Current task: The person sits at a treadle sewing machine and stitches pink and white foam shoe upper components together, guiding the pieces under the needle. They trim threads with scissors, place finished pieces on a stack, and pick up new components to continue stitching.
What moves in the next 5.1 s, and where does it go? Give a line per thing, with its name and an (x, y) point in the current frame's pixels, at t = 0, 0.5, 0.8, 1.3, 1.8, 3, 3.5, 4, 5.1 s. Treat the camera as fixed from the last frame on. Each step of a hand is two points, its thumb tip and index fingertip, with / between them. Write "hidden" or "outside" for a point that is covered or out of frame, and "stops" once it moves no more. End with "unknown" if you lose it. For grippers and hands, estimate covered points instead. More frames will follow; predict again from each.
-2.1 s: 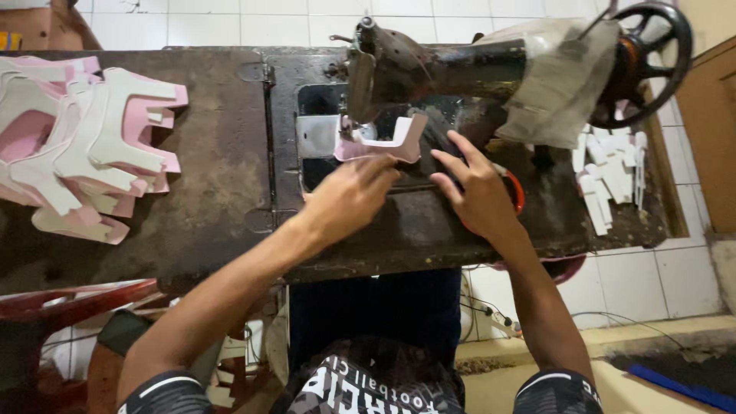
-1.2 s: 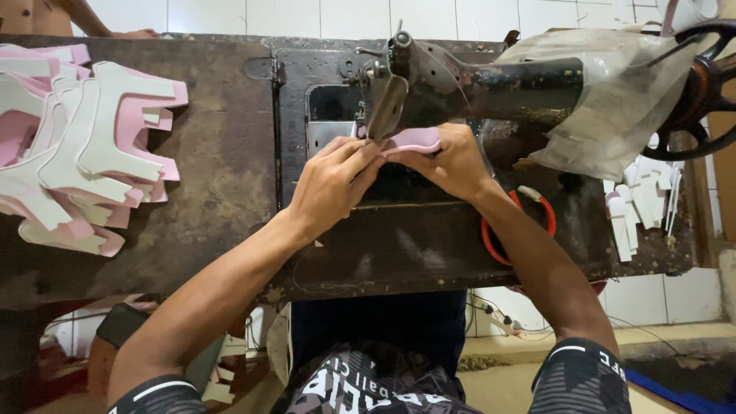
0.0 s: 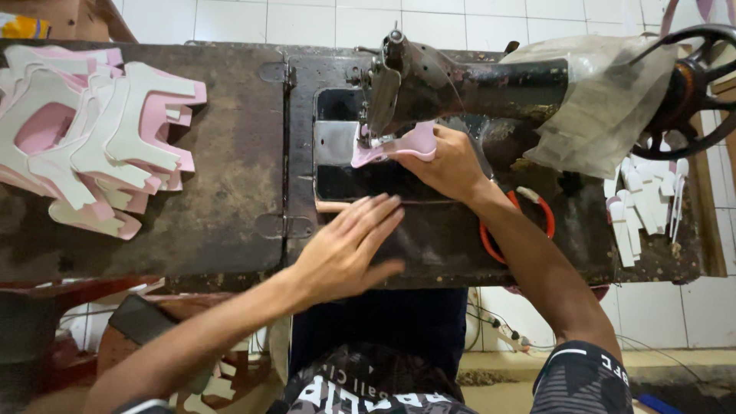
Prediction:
pink and white foam shoe upper: (397, 146) (408, 146) (410, 145) (411, 147) (394, 166) (382, 176) (372, 176) (370, 168) (367, 167)
left hand: (398, 268)/(397, 210) (394, 166)/(399, 140) (398, 160)/(397, 142) (397, 168)/(397, 150) (395, 198)/(400, 170) (367, 201)/(377, 173) (353, 192)/(363, 171) (351, 174)/(360, 157) (363, 199)/(373, 173)
right hand: (397, 157)/(399, 147) (400, 159)/(412, 150) (403, 159)/(410, 149) (402, 159)/(407, 151) (417, 122)/(421, 117) (419, 135)/(411, 130) (413, 139)/(406, 137) (395, 187)/(421, 180) (397, 193)/(397, 186)

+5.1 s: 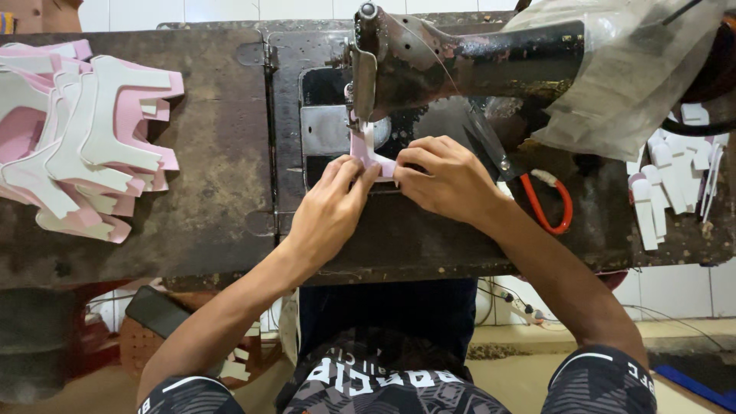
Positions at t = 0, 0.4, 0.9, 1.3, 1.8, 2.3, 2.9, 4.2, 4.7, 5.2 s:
pink and white foam shoe upper: (368, 155) (369, 147) (371, 144) (369, 140) (365, 133) (362, 131) (340, 107) (322, 123) (311, 99) (310, 96)
black spoked sewing machine handwheel: (713, 63) (713, 63) (713, 63) (713, 63) (713, 63) (713, 63) (713, 63) (713, 63) outside outside
left hand: (364, 191)/(374, 163) (358, 179)/(373, 153) (353, 167)/(368, 147) (347, 159)/(360, 143) (362, 157)/(354, 147) (352, 149)/(349, 115) (348, 154)/(341, 124) (360, 141)/(341, 125) (355, 138)/(344, 123) (345, 132)/(339, 116)
right hand: (402, 182)/(401, 175) (406, 176)/(394, 163) (404, 174)/(390, 158) (401, 179)/(379, 162) (396, 129)/(393, 122) (403, 111)/(403, 95) (421, 111)/(408, 118) (441, 155)/(435, 114) unknown

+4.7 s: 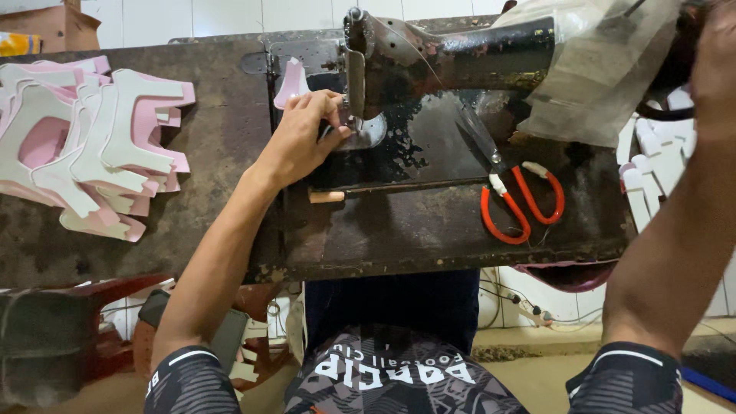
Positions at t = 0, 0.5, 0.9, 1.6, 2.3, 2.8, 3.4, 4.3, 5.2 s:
small pink and white foam strap: hidden hidden hidden (684, 150) (684, 150) (689, 146) (728, 194) (398, 183) (371, 186)
black spoked sewing machine handwheel: (693, 40) (717, 25) (704, 38) stops
left hand: (344, 133)/(334, 119) (335, 127)/(328, 112) (374, 157)/(376, 154) (586, 192)/(609, 172) (629, 146)/(634, 130) (632, 146)/(635, 131) (541, 198)/(558, 168) (388, 182)/(389, 178) (373, 177)/(370, 147)

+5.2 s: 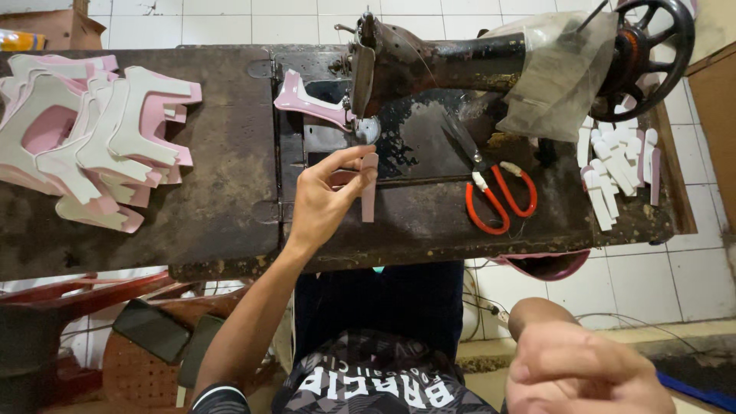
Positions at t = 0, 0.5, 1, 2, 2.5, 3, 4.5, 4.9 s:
pink and white foam shoe upper: (311, 103) (311, 103) (331, 146) (334, 135) (332, 126) stops
small pink and white foam strap: (369, 186) (383, 184) (386, 10) (388, 138) (384, 128) (382, 126) (373, 130) (372, 128)
black spoked sewing machine handwheel: (644, 58) (644, 58) (644, 58) (644, 58) (644, 58) (636, 64) (621, 59) (621, 59)
left hand: (373, 175)/(370, 149) (366, 183)/(368, 171) (347, 171)/(337, 143) (347, 173)/(344, 155) (342, 168)/(352, 129) (343, 166)/(353, 132) (342, 154)/(345, 137) (342, 151)/(349, 133)
right hand: (513, 392)/(524, 371) (384, 187)/(377, 185) outside/(364, 15) (379, 133)/(381, 141) (389, 136)/(395, 122) (642, 66)/(652, 63) (386, 143)/(375, 130) (386, 141)/(375, 129)

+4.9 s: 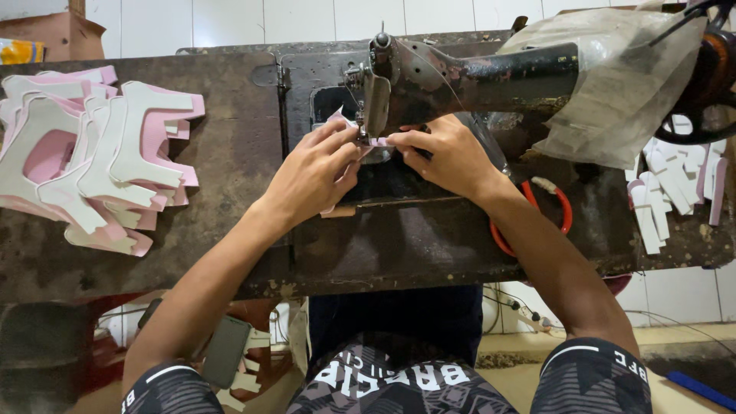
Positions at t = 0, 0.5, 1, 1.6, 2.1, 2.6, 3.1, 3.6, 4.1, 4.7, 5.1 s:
pink and white foam shoe upper: (345, 136) (346, 137) (344, 137) (336, 174) (399, 181) (401, 180) (399, 177) (402, 172) (402, 170) (384, 156) (383, 155)
small pink and white foam strap: (389, 140) (389, 139) (390, 138) (397, 135) (352, 151) hidden hidden hidden hidden (324, 130) hidden
left hand: (356, 168)/(363, 148) (355, 166)/(360, 149) (355, 166)/(358, 150) (351, 138)/(349, 123) (361, 175)/(360, 162) (363, 173)/(358, 158) (360, 164)/(360, 152) (362, 161)/(359, 150) (362, 158)/(355, 150) (367, 164)/(364, 153) (354, 152)/(350, 145)
right hand: (405, 153)/(392, 142) (405, 152)/(394, 140) (407, 151)/(396, 137) (403, 104)/(403, 87) (404, 99)/(403, 63) (408, 120)/(401, 100) (405, 115)/(404, 105) (406, 108)/(403, 98) (404, 107)/(400, 103) (409, 109)/(417, 54) (409, 110)/(406, 93)

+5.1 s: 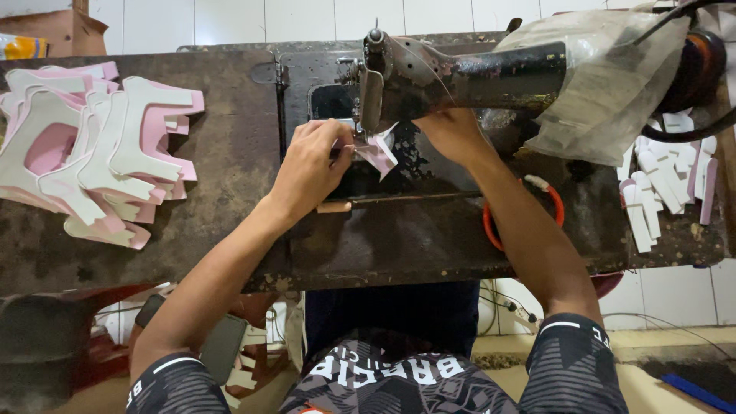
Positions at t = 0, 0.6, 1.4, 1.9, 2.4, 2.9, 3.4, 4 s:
pink and white foam shoe upper: (378, 152) (378, 150) (379, 147) (380, 148) (379, 149) (378, 149) (325, 100) (326, 96)
left hand: (349, 149)/(346, 141) (347, 144)/(346, 138) (346, 145)/(343, 141) (347, 144)/(343, 141) (348, 141)/(346, 137) (347, 142)/(343, 138) (361, 162)/(351, 124) (360, 163)/(350, 125)
right hand: (404, 108)/(402, 92) (404, 108)/(400, 114) (403, 107)/(400, 107) (392, 114)/(407, 25) (403, 105)/(397, 102) (402, 99)/(397, 96) (398, 127)/(401, 119) (386, 169)/(375, 153)

